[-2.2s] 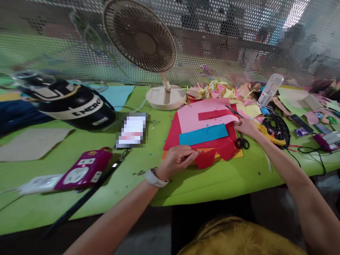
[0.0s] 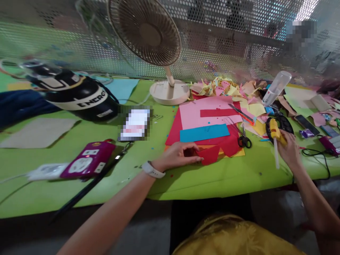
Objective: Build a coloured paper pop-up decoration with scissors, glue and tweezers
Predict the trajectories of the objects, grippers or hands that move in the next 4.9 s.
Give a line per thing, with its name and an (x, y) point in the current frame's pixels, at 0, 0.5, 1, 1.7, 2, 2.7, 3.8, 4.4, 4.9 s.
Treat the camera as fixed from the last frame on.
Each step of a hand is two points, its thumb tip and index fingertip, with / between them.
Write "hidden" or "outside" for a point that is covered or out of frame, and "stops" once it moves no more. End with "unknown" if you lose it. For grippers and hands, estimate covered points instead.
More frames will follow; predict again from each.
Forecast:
yellow hot glue gun: (275, 130) (249, 130) (229, 150) (225, 154) (225, 154) (224, 155) (224, 156) (239, 141) (277, 134)
right hand: (276, 140)/(277, 132) (243, 141)/(242, 139) (223, 159)/(228, 158) (221, 161)/(230, 159) (221, 161)/(230, 159) (220, 161)/(230, 160) (221, 161)/(229, 161) (237, 145)/(237, 141) (275, 141)/(280, 130)

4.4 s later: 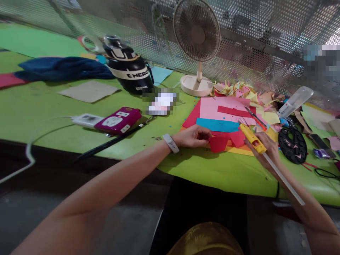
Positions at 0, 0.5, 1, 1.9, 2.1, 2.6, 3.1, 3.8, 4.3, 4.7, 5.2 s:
yellow hot glue gun: (252, 139) (289, 147) (290, 150) (293, 155) stops
metal tweezers: (248, 127) (248, 127) (248, 127) (257, 118) (254, 118) (260, 115) (243, 118) (237, 120) (237, 120) (238, 120) (252, 115)
tiny blue paper dot: hidden hidden hidden hidden hidden hidden hidden hidden hidden (221, 124) (234, 116)
left hand: (209, 145)/(210, 143) (208, 145)/(208, 144) (209, 146)/(209, 145) (208, 146)/(208, 144) (208, 147)/(208, 146) (206, 144)/(208, 143) (206, 143)/(208, 143) (206, 143)/(208, 143) (206, 143)/(208, 144) (206, 143)/(208, 144) (206, 138)/(206, 137)
right hand: (249, 142)/(249, 139) (286, 153)/(293, 144) (288, 155)/(292, 148) (261, 117)/(261, 118) (254, 114)/(255, 115) (257, 112)/(254, 115) (240, 114)/(239, 118) (239, 115)/(239, 119) (239, 116)/(238, 119) (240, 115)/(241, 117) (247, 111)/(248, 110)

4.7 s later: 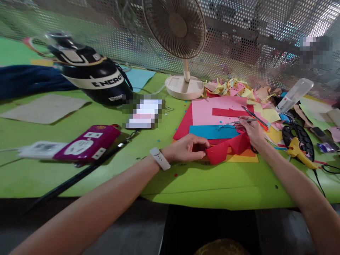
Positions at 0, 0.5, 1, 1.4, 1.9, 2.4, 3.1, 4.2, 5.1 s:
metal tweezers: (237, 123) (253, 117) (235, 134) (235, 135) (236, 135) (238, 136) (235, 137) stops
tiny blue paper dot: (219, 128) (232, 119) (209, 144) (211, 144) (211, 143) (212, 143) (208, 147) stops
left hand: (205, 156)/(207, 155) (204, 151)/(204, 148) (205, 152)/(204, 151) (205, 151)/(205, 150) (206, 151)/(205, 150) (207, 152)/(206, 151) (208, 152)/(206, 151) stops
right hand: (239, 117)/(240, 118) (247, 112)/(248, 111) (236, 130)/(236, 126) (237, 130)/(236, 127) (237, 130)/(237, 129) (238, 132)/(238, 129) (235, 132)/(235, 132) stops

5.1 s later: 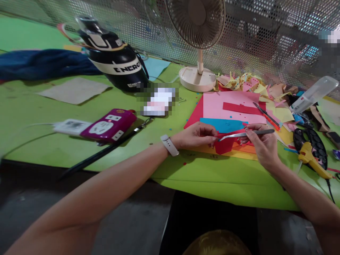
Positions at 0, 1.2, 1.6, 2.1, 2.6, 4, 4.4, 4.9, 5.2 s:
red folded paper cutout: (232, 141) (233, 136) (233, 135) (233, 135) (231, 147) (246, 137) (243, 136) stops
metal tweezers: (247, 133) (249, 132) (249, 133) (248, 134) (238, 127) (269, 128) (271, 126) (260, 127) (259, 128)
tiny blue paper dot: (219, 140) (221, 138) (221, 137) (220, 138) (221, 147) (231, 129) (227, 130) (229, 132) (230, 133)
left hand: (218, 144)/(215, 143) (219, 143)/(216, 142) (219, 143)/(216, 141) (219, 143)/(215, 142) (221, 152)/(216, 148) (236, 140)/(226, 132) (233, 141)/(223, 135) stops
right hand: (246, 130)/(246, 130) (249, 128)/(249, 127) (249, 128)/(249, 127) (247, 129)/(248, 129) (232, 139)/(227, 132) (272, 124)/(262, 127) (272, 120)/(265, 120) (263, 121)/(256, 122) (262, 122)/(256, 123)

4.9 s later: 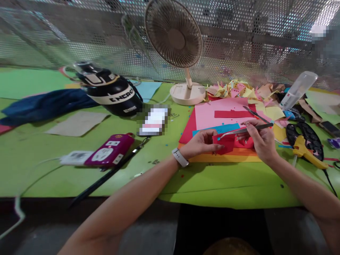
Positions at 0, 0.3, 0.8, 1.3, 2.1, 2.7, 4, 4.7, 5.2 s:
red folded paper cutout: (233, 142) (233, 142) (233, 143) (233, 143) (232, 145) (231, 144) (235, 147) stops
left hand: (224, 149)/(215, 143) (224, 148)/(215, 143) (224, 147)/(216, 143) (221, 142)/(215, 143) (221, 145)/(215, 145) (223, 140)/(213, 145) (222, 159)/(218, 151) (220, 161)/(220, 148) (220, 159)/(220, 147)

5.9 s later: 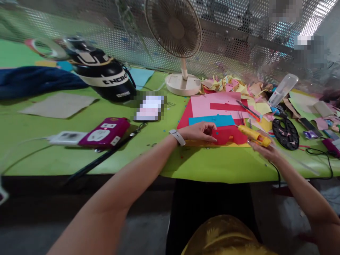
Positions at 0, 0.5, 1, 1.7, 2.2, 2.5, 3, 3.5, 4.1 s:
yellow hot glue gun: (255, 136) (237, 143) (237, 145) (237, 144) (236, 145) (236, 145) (236, 145) (236, 145) (237, 148)
right hand: (249, 143)/(250, 141) (234, 151)/(238, 149) (234, 150)/(238, 150) (234, 150)/(239, 150) (233, 150)/(238, 150) (233, 151)/(238, 151) (233, 151)/(239, 151) (233, 151)/(239, 151) (239, 148)/(237, 148)

